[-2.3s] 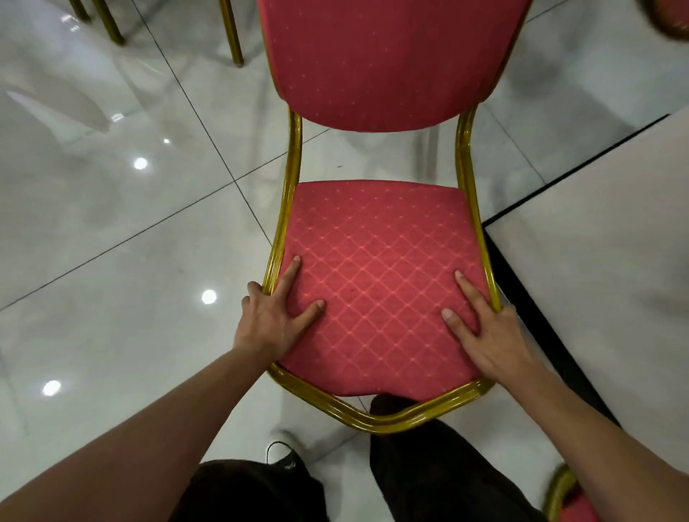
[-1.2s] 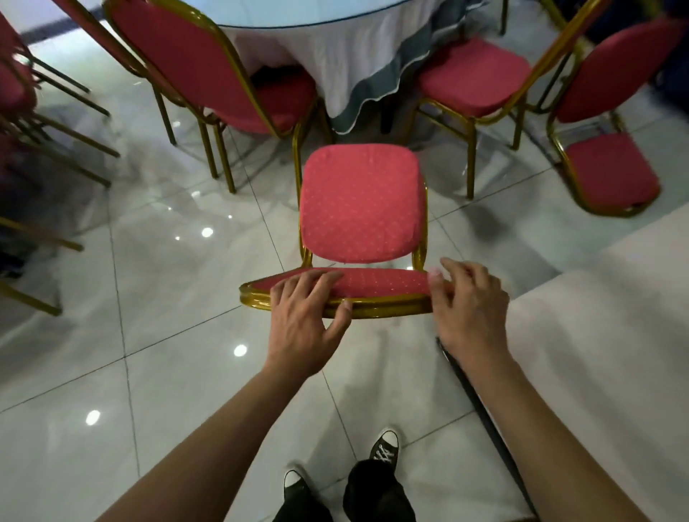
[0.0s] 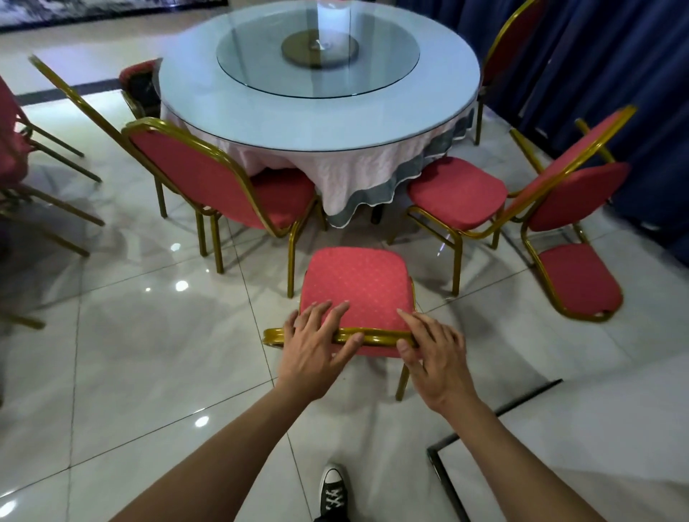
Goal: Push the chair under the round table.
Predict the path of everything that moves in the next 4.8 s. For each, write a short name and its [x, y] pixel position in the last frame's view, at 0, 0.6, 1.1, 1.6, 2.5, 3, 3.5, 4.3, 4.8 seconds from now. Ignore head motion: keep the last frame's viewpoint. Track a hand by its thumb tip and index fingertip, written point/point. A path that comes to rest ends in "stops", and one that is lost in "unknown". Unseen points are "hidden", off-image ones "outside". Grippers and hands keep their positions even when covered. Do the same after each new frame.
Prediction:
red chair with gold frame: [355, 299] [356, 284] [359, 256] [355, 226] [350, 204] [354, 205] [360, 214] stops
left hand: [358, 332]/[350, 301] [359, 289]/[348, 262] [374, 226]/[362, 211] [376, 177]/[362, 169] [372, 143]/[359, 135] [377, 135]/[364, 129] [392, 104]/[382, 94] [550, 69]/[540, 59] [615, 71]/[597, 64]
right hand: [404, 336]/[401, 309] [404, 293]/[401, 269] [414, 229]/[408, 214] [411, 179]/[405, 168] [405, 141]/[398, 135] [408, 136]/[402, 127] [429, 99]/[425, 89] [588, 69]/[583, 61] [648, 74]/[643, 62]

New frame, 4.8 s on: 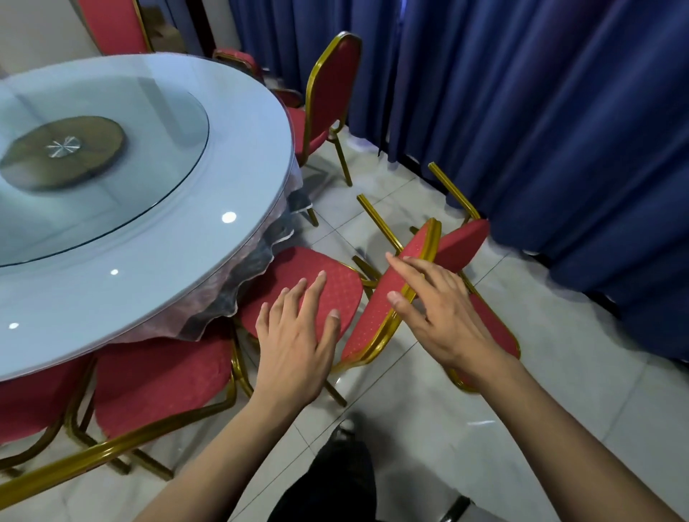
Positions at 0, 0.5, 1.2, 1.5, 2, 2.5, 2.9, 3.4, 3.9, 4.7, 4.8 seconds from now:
red chair with gold frame: [328, 299] [328, 299] [328, 299] [328, 299] [329, 304] [320, 292] [316, 283] [319, 274] [320, 265] stops
left hand: [332, 309]/[321, 271] [376, 243]/[359, 221] [362, 252]/[330, 239] [403, 273]/[371, 264] [397, 277]/[366, 274] [371, 268]/[341, 267] [350, 260]/[322, 261] [351, 255]/[326, 253] [371, 227]/[344, 221] [450, 170]/[432, 159] [464, 167]/[447, 155]
right hand: [394, 290]/[392, 252] [423, 221]/[414, 196] [390, 227]/[368, 212] [408, 230]/[381, 221] [418, 231]/[393, 227] [396, 220]/[372, 217] [378, 217]/[358, 212] [378, 212]/[356, 207] [392, 197]/[368, 189] [485, 156]/[472, 142] [501, 153]/[490, 139]

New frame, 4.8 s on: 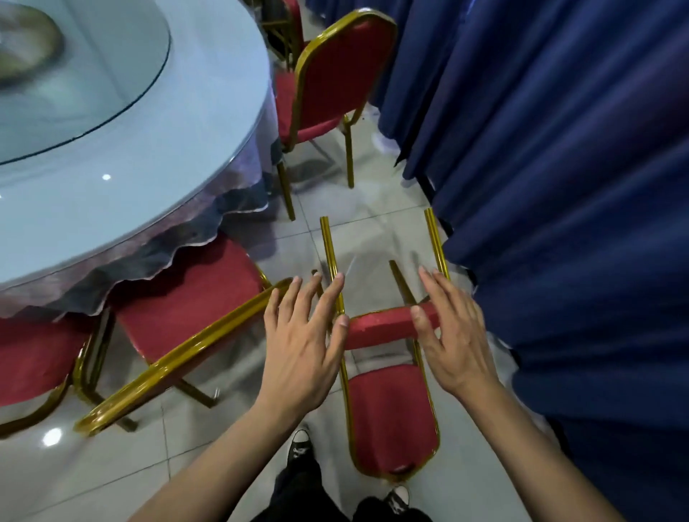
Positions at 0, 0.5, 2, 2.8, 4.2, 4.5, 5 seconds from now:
red chair with gold frame: [385, 353] [385, 353] [385, 353] [398, 380] [536, 409] [542, 380] [572, 341]
left hand: [340, 313]/[337, 275] [444, 322]/[434, 285] [415, 427]/[402, 411] [385, 423]/[369, 406] [581, 495]/[540, 461] [597, 466]/[558, 429] [573, 418]/[538, 386]
right hand: [418, 305]/[424, 268] [518, 324]/[518, 288] [443, 409]/[441, 390] [419, 411]/[425, 393] [539, 404]/[529, 382] [555, 369]/[538, 353] [634, 370]/[591, 342]

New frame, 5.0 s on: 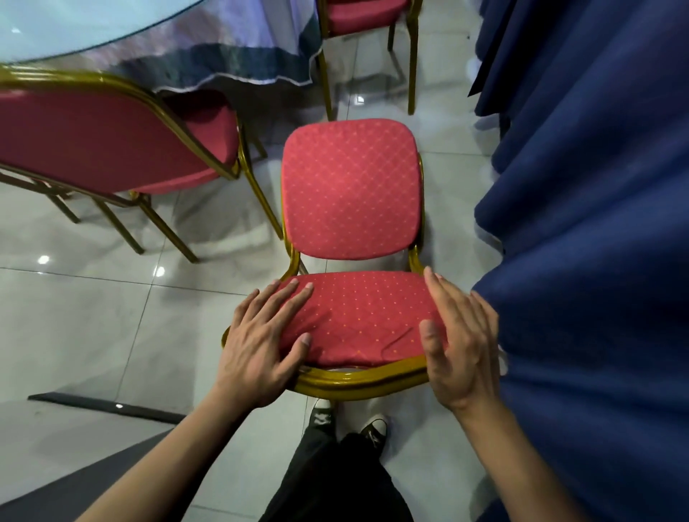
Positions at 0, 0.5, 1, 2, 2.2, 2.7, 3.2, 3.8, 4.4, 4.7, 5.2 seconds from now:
red chair with gold frame: [354, 235] [350, 194] [344, 174] [360, 144] [356, 134] [332, 110] [319, 89] [315, 87] [314, 91] [313, 95] [316, 104]
left hand: [308, 331]/[308, 286] [294, 193]/[290, 163] [291, 122]/[288, 108] [371, 42]/[343, 44] [366, 21]/[336, 26] outside outside outside outside outside outside
right hand: [430, 315]/[427, 275] [410, 202]/[418, 162] [409, 124]/[414, 94] [470, 21]/[455, 2] outside outside outside outside outside outside outside

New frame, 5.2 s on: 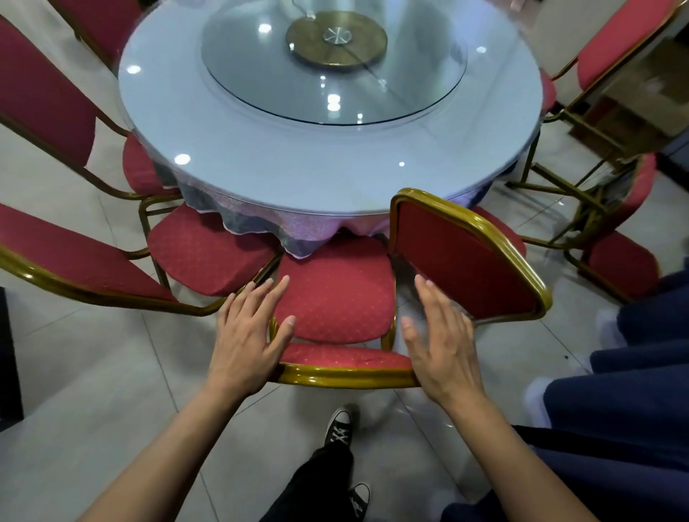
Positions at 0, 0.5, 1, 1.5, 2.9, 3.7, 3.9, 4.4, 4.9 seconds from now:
red chair with gold frame: [463, 262] [463, 262] [463, 262] [460, 259] [502, 230] [524, 219] [524, 224] [533, 224] [535, 234]
left hand: [290, 315]/[284, 279] [409, 258]/[411, 217] [477, 227]/[485, 193] [484, 229]/[485, 197] [571, 201]/[561, 173] [624, 199]/[607, 174] [642, 207]/[621, 184] [621, 232]/[611, 202] [527, 264]/[508, 230]
right hand: [408, 317]/[421, 278] [524, 268]/[558, 231] [513, 260]/[554, 223] [504, 272]/[512, 245] [589, 233]/[584, 215] [636, 228]/[629, 208] [653, 238]/[644, 215] [660, 236]/[672, 200] [607, 252]/[622, 204]

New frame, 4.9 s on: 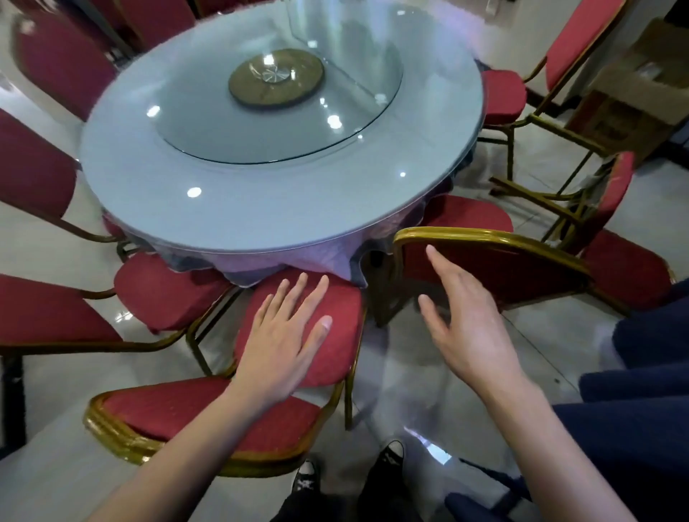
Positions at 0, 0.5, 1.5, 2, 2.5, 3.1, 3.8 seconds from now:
red chair with gold frame: [301, 350] [301, 350] [287, 344] [284, 332] [284, 329] stops
left hand: [318, 320]/[317, 280] [157, 386]/[170, 335] [118, 422]/[143, 379] [136, 391]/[150, 352] [144, 391]/[157, 349] [141, 343]/[163, 296] [438, 287]/[451, 245]
right hand: [418, 299]/[429, 247] [276, 359]/[282, 306] [190, 451]/[213, 405] [205, 409]/[228, 365] [214, 411]/[235, 365] [207, 339]/[239, 281] [564, 283]/[589, 222]

